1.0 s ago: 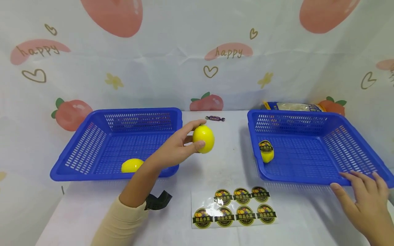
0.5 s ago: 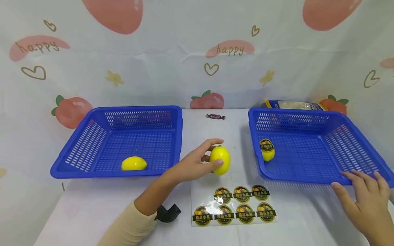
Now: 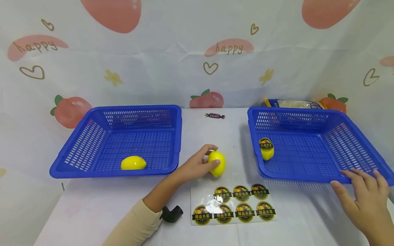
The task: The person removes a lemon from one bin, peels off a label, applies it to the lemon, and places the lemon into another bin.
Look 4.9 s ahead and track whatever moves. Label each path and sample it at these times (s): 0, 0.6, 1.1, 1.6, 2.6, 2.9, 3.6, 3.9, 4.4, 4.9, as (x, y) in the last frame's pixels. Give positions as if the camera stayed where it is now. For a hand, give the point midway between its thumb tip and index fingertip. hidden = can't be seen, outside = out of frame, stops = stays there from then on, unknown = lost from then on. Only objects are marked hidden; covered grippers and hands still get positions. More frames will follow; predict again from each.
left hand: (218, 156) (213, 155) (212, 154) (213, 151) (220, 155) (220, 155) (220, 163) (221, 194) (218, 198) (219, 197)
right hand: (340, 177) (340, 177) (340, 177) (337, 171) (282, 185) (251, 195) (238, 203) (235, 201) (230, 201) (231, 201)

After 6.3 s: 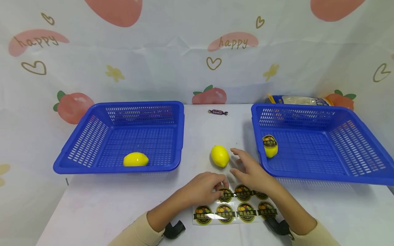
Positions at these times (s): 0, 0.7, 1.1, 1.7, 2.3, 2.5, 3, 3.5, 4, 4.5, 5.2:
round black and gold label: (225, 194) (226, 182) (222, 164) (219, 155) (220, 152) (220, 152) (220, 152) (220, 152) (221, 154) stops
left hand: (222, 194) (225, 183) (217, 162) (213, 151) (216, 149) (216, 149) (216, 149) (216, 150) stops
right hand: (230, 161) (224, 156) (224, 156) (222, 157) (221, 158) (221, 158) (222, 157) (221, 157) (220, 158) (222, 153) (224, 153)

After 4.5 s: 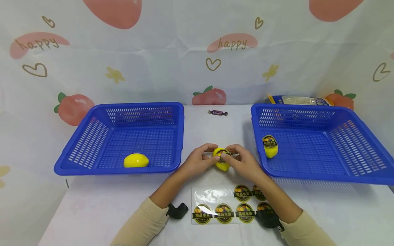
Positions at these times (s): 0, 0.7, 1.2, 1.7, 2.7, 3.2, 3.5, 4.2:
left hand: (217, 153) (216, 153) (216, 153) (217, 153) (214, 157) (218, 160) (222, 160) (227, 160)
right hand: (222, 154) (224, 153) (226, 152) (223, 154) (221, 162) (223, 162) (224, 168) (314, 163)

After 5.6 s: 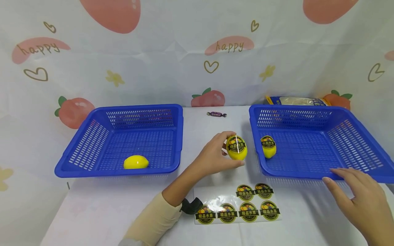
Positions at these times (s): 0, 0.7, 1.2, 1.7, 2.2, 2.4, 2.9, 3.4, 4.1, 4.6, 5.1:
yellow lemon: (236, 148) (287, 144) (293, 152) (286, 161) stops
yellow lemon: (136, 163) (136, 163) (136, 163) (136, 163) (136, 163) (136, 163) (136, 163) (136, 163) (138, 161) (142, 161) (149, 151)
round black and gold label: (236, 144) (284, 140) (292, 149) (289, 158) (290, 158) (291, 157) (286, 154) stops
left hand: (239, 149) (290, 144) (297, 154) (292, 158) (295, 161) (298, 159) (289, 152) (197, 137) (142, 165) (147, 164) (154, 156)

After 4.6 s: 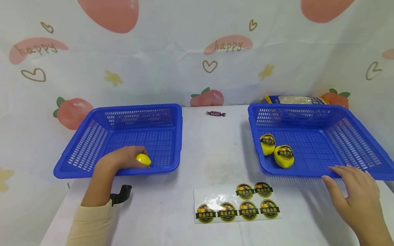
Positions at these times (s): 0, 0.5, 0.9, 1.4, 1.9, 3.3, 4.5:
yellow lemon: (142, 161) (148, 151) (163, 148) (183, 146) (212, 149) (223, 155) (222, 153)
left hand: (146, 164) (153, 156) (169, 152) (189, 149) (216, 153) (228, 156) (226, 151)

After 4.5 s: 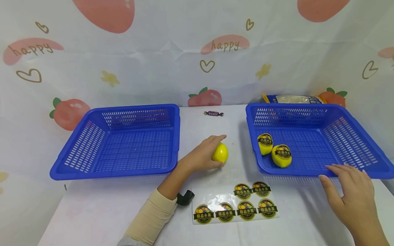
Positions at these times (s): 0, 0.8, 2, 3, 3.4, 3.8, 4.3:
round black and gold label: (242, 191) (242, 191) (237, 192) (224, 190) stops
glossy sheet of labels: (235, 203) (235, 203) (229, 202) (216, 200) stops
left hand: (223, 151) (231, 174) (229, 195) (222, 194) (223, 194) (222, 195) (223, 189)
right hand: (326, 172) (310, 162) (230, 152) (226, 153) (227, 156) (228, 168) (228, 170)

